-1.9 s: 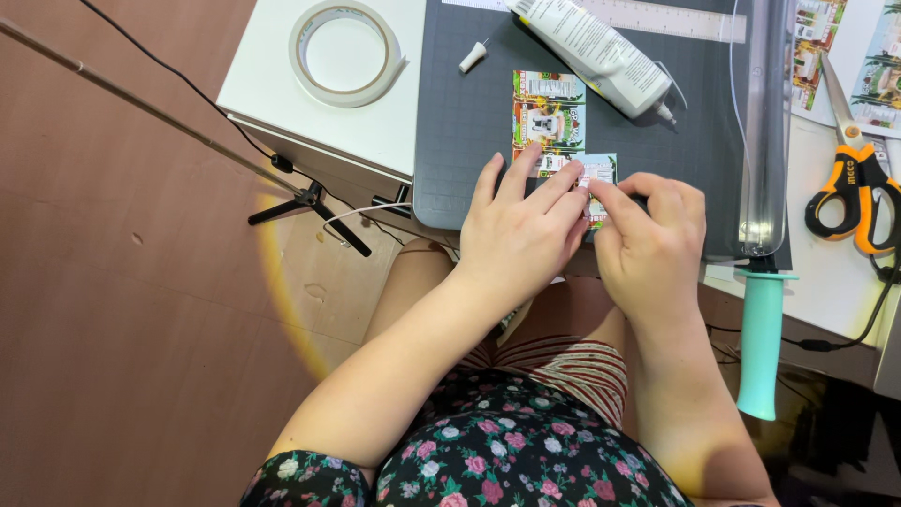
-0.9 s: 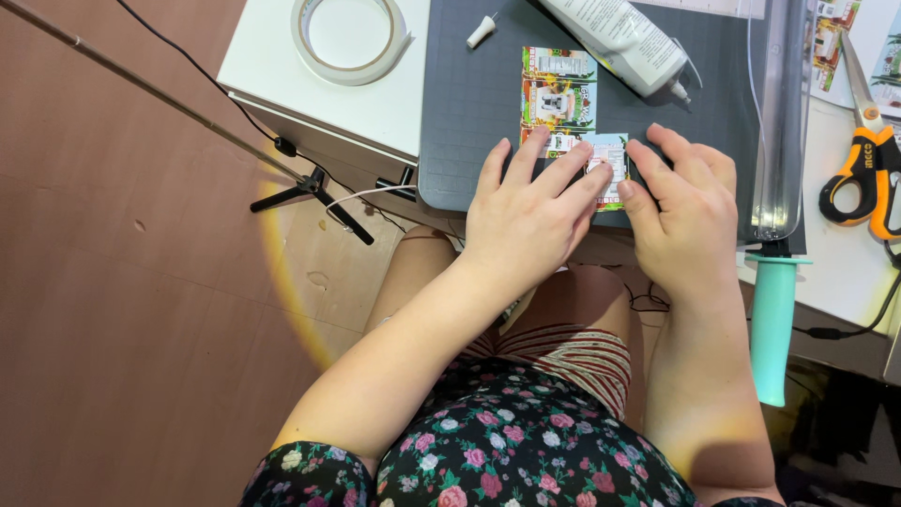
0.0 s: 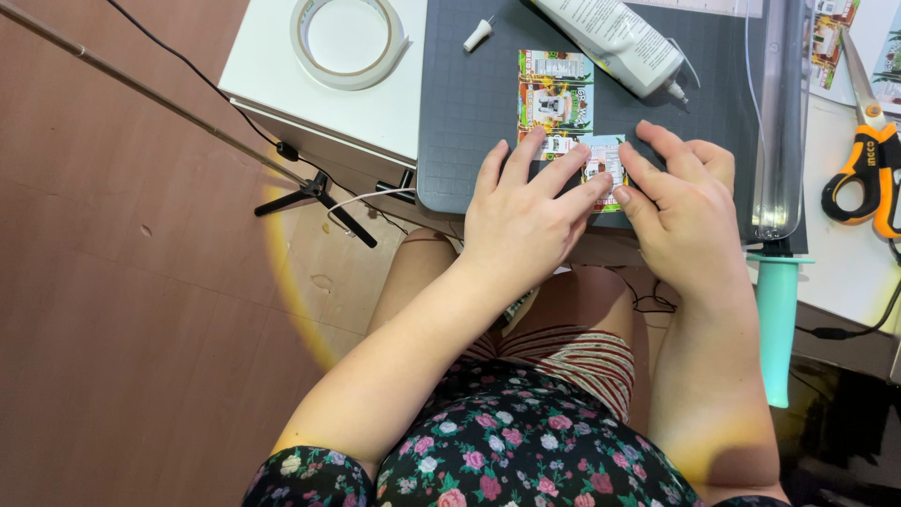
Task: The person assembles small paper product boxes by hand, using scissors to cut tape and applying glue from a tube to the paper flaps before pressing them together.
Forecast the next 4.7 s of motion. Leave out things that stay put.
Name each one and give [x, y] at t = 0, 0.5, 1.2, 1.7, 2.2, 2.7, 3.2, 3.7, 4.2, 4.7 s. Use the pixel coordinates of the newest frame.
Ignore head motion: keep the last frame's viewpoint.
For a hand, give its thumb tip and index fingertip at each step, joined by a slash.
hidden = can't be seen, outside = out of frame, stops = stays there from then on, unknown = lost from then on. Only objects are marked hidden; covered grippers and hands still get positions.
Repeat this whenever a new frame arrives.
glue tube: [614, 35] [614, 35] [614, 35] [614, 35] [614, 35] [614, 35] [581, 5] outside outside outside
left hand: [599, 193]/[604, 177] [591, 196]/[601, 176] [586, 199]/[600, 179] [587, 198]/[599, 178] [589, 194]/[604, 150] [579, 138]/[601, 89] [584, 149]/[603, 113] outside outside outside
right hand: [620, 186]/[620, 151] [631, 181]/[607, 147] [633, 183]/[620, 137] [640, 213]/[623, 189] [600, 212]/[609, 196] [610, 194]/[614, 193] [631, 54]/outside [668, 9]/outside outside outside

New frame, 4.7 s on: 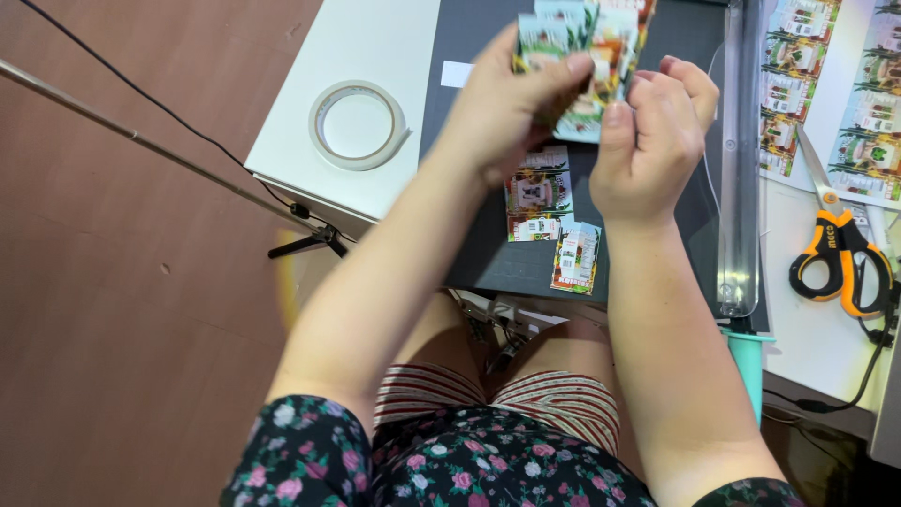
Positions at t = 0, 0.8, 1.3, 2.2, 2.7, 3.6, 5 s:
glue tube: [564, 113] [555, 138] stops
stack of colorful printed paper boxes: [580, 59] [549, 68] [553, 75] [552, 81] [566, 85] [549, 93] [553, 121]
left hand: [591, 65]/[580, 48] [553, 91]/[540, 60] [547, 84]/[531, 60] [548, 89]/[531, 60] [554, 94]/[544, 64] [549, 99]/[551, 79] [538, 129]/[524, 68]
right hand: [624, 110]/[615, 98] [669, 93]/[685, 67] [649, 91]/[667, 69] [597, 107]/[588, 93] [609, 98]/[631, 60] [644, 129]/[660, 93] [560, 140]/[564, 97]

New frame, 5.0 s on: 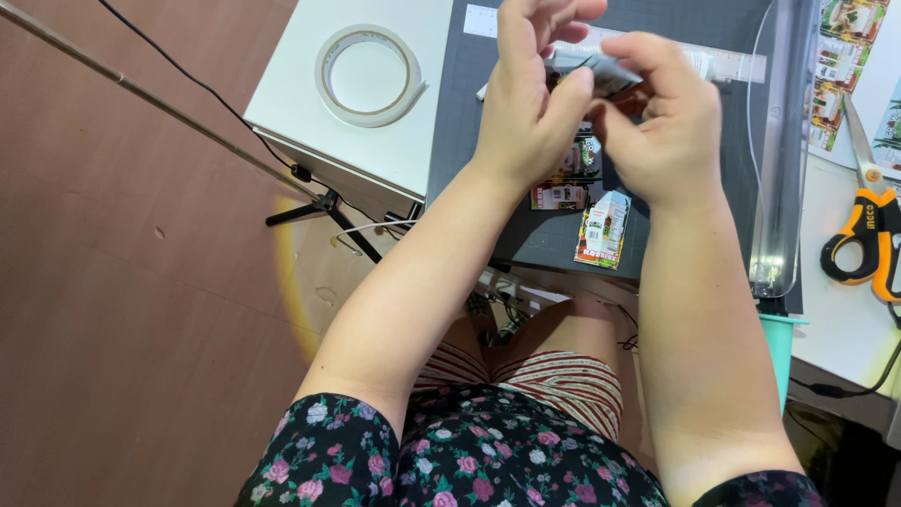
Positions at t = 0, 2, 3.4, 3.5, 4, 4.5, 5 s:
small folded printed paper box: [602, 230] [602, 230] [608, 230] [612, 228] [625, 230] [596, 233] [598, 231]
left hand: [581, 80]/[571, 4] [549, 72]/[539, 38] [577, 261]/[585, 240] [577, 272]/[596, 241] [597, 225]/[598, 221] [542, 240]/[546, 240] [404, 100]/[416, 72]
right hand: [602, 94]/[613, 41] [693, 69]/[789, 0] [620, 256]/[642, 199] [644, 251]/[654, 203] [679, 250]/[652, 231] [584, 250]/[626, 222] [579, 247]/[629, 217]

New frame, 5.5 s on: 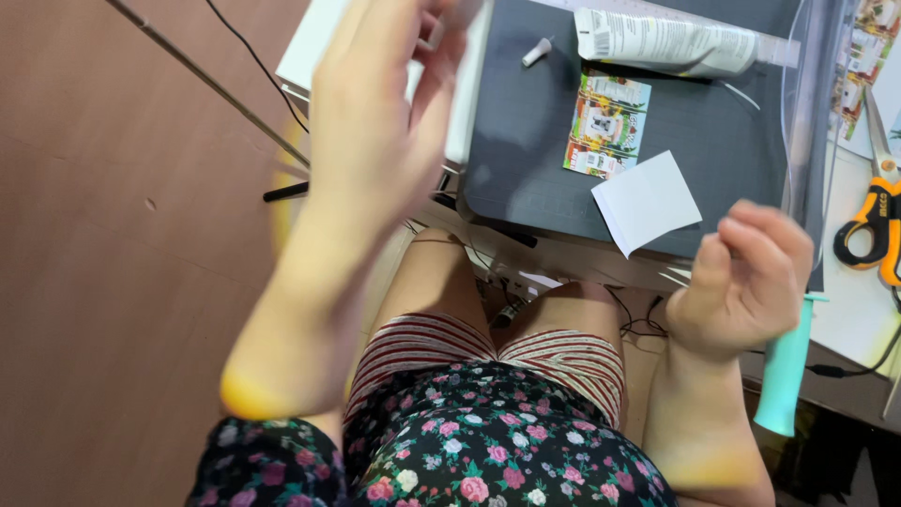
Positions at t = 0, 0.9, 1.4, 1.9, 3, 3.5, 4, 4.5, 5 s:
small folded printed paper box: [646, 203] [646, 203] [632, 197] [621, 206] [629, 197] [630, 200] [637, 210] [629, 212] [610, 196]
roll of white tape: [450, 21] [745, 199] [762, 137] [720, 130] [733, 122] [730, 114] [730, 115] [738, 128] [714, 143]
left hand: [447, 66]/[459, 23] [631, 242]/[628, 238] [609, 224]/[610, 226] [600, 222]/[598, 225] [601, 218]/[602, 216] [602, 217]/[604, 214] [653, 259]/[632, 173] [619, 251]/[613, 198] [603, 216]/[598, 209]
right hand: [707, 241]/[706, 228] [680, 240]/[692, 212] [669, 165]/[695, 153] [635, 178]/[650, 162] [647, 165]/[659, 150] [645, 158]/[657, 146] [643, 159]/[651, 144] [644, 158]/[656, 146] [649, 194]/[656, 169]

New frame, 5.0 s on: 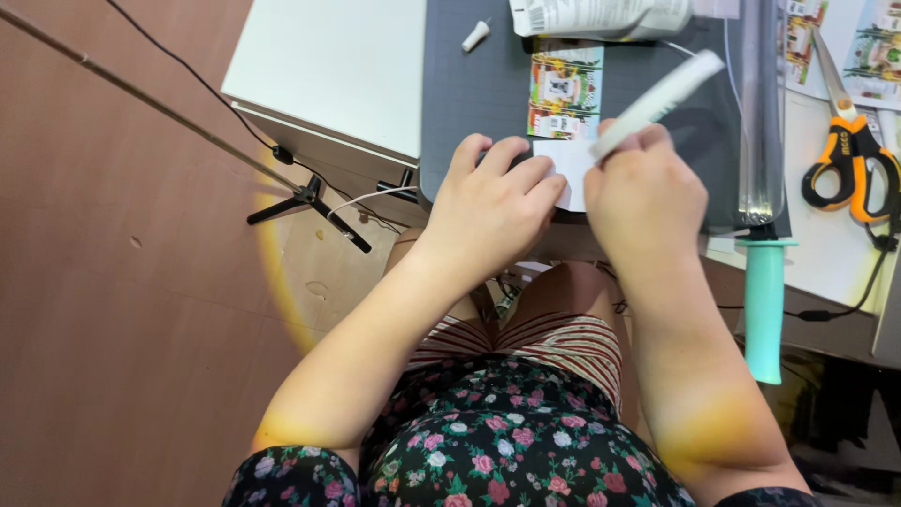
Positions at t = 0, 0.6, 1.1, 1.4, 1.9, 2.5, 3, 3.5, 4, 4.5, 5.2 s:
small folded printed paper box: [569, 172] [600, 179] [596, 176] [596, 176] [596, 176] [596, 176] [596, 176] [596, 176] [596, 176] [606, 172] [606, 157]
roll of white tape: [656, 104] [562, 106] [563, 100] [561, 100] [556, 100] [554, 97] [554, 96] [523, 61] [322, 42] [334, 33] [334, 33]
orange and black scissors: [849, 138] [849, 138] [852, 136] [863, 246] [631, 283] [630, 261] [677, 268] [836, 218] [799, 184] [802, 192] [802, 192]
left hand: [559, 192]/[553, 186] [563, 184]/[544, 189] [560, 156]/[570, 149] [553, 159]/[565, 151] [555, 155]/[564, 151] [557, 153]/[566, 138] [550, 153]/[565, 139] [521, 132]/[526, 117] [348, 85]/[355, 82] [570, 201]/[569, 148] [589, 222]/[592, 140]
right hand: [606, 165]/[610, 139] [855, 164]/[873, 131] [837, 177]/[869, 133] [801, 216]/[816, 201] [664, 328]/[588, 299] [689, 286]/[600, 275] [711, 315]/[637, 273] [819, 254]/[838, 208] [801, 210]/[809, 180] [647, 165]/[633, 148] [639, 155]/[618, 128]

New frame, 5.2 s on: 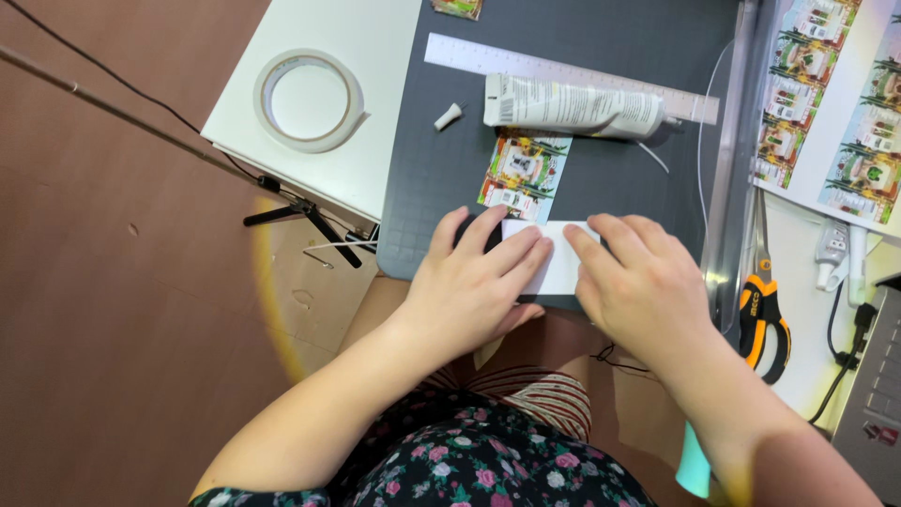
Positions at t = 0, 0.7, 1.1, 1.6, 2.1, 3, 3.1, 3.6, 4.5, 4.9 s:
small folded printed paper box: [555, 258] [559, 251] [564, 245] [569, 243] [570, 253] [561, 260] [564, 260] [556, 266] [550, 287] [550, 287]
glue tube: [577, 107] [577, 107] [577, 107] [577, 107] [577, 107] [575, 95] [578, 94] [748, 210] [719, 278] [721, 279]
left hand: [536, 314]/[543, 240] [547, 295]/[535, 224] [552, 288]/[540, 228] [544, 293]/[539, 232] [548, 301]/[541, 238] [537, 300]/[532, 237] [538, 300]/[535, 228] [545, 302]/[552, 227] [600, 295]/[600, 255] [402, 249]/[411, 239]
right hand: [589, 260]/[572, 230] [591, 259]/[574, 231] [595, 256]/[579, 223] [604, 263]/[584, 222] [604, 276]/[583, 229] [630, 129]/[620, 54] [626, 125]/[622, 66] [698, 241]/[719, 209] [693, 294]/[703, 244] [698, 294]/[709, 246]

